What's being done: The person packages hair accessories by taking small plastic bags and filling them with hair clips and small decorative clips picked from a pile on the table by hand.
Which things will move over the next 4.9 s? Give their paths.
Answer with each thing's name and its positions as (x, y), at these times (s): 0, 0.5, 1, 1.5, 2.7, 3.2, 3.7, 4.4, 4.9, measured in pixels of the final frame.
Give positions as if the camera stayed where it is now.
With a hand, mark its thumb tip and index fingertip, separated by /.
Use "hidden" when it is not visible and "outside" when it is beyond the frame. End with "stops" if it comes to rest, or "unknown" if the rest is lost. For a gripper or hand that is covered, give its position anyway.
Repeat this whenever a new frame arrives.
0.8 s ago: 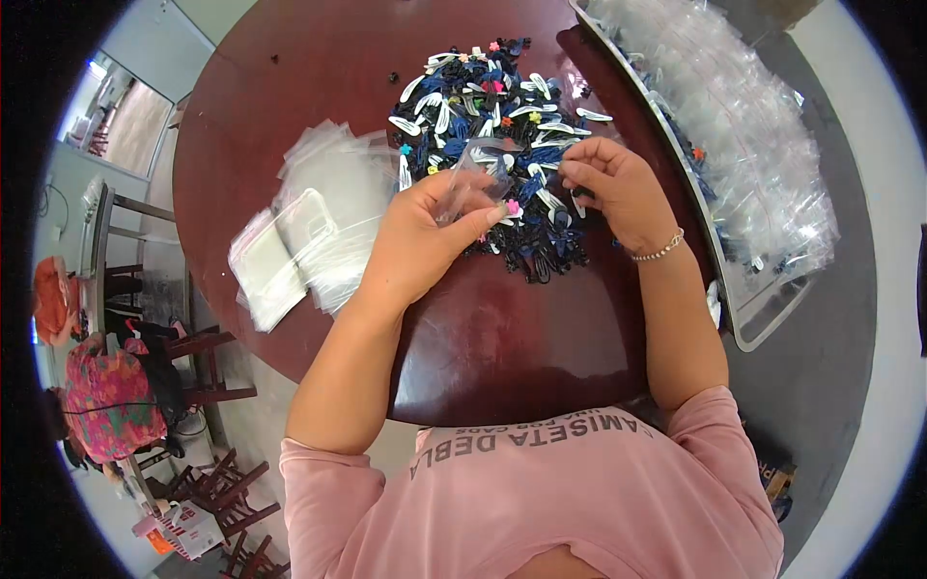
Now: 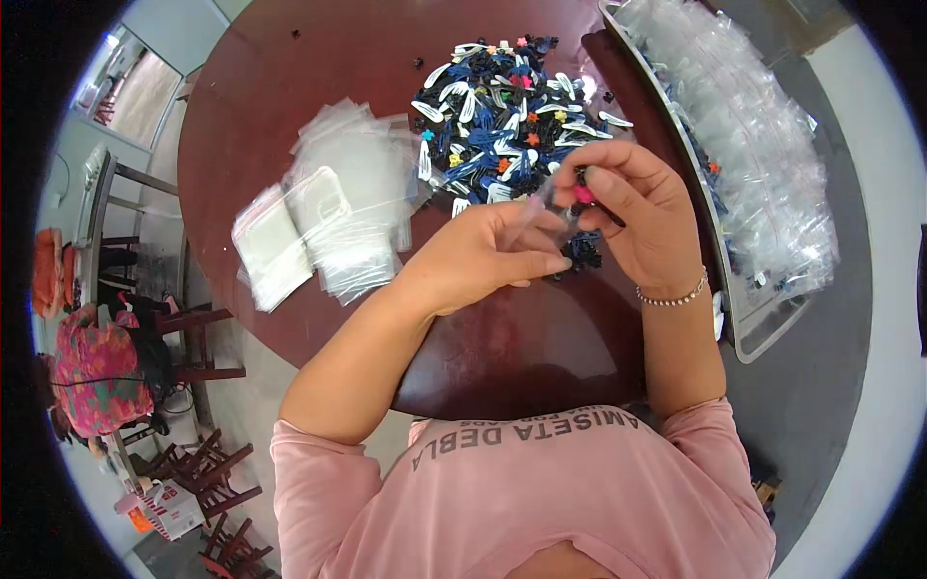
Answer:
small clear zip bag: (536, 220) (543, 212) (546, 210) (549, 209) (501, 186) (531, 208) (516, 206) (506, 195) (528, 214)
pink flower clip: (584, 194) hidden hidden hidden (510, 238) (516, 247) (521, 256) (511, 244) (517, 262)
black snap hair clip: hidden hidden hidden hidden (643, 179) (628, 152) (528, 235) hidden hidden
left hand: (563, 261)/(567, 229) (562, 262)/(565, 236) (563, 263)/(569, 241) (559, 269)/(567, 241) (531, 204)/(537, 194) (551, 246)/(555, 222) (529, 199)/(557, 211) (526, 193)/(542, 201) (547, 229)/(555, 226)
right hand: (597, 175)/(573, 154) (582, 184)/(558, 149) (598, 191)/(576, 132) (618, 196)/(609, 136) (641, 195)/(643, 176) (621, 172)/(627, 160) (600, 177)/(591, 169) (601, 267)/(606, 245) (609, 210)/(608, 188)

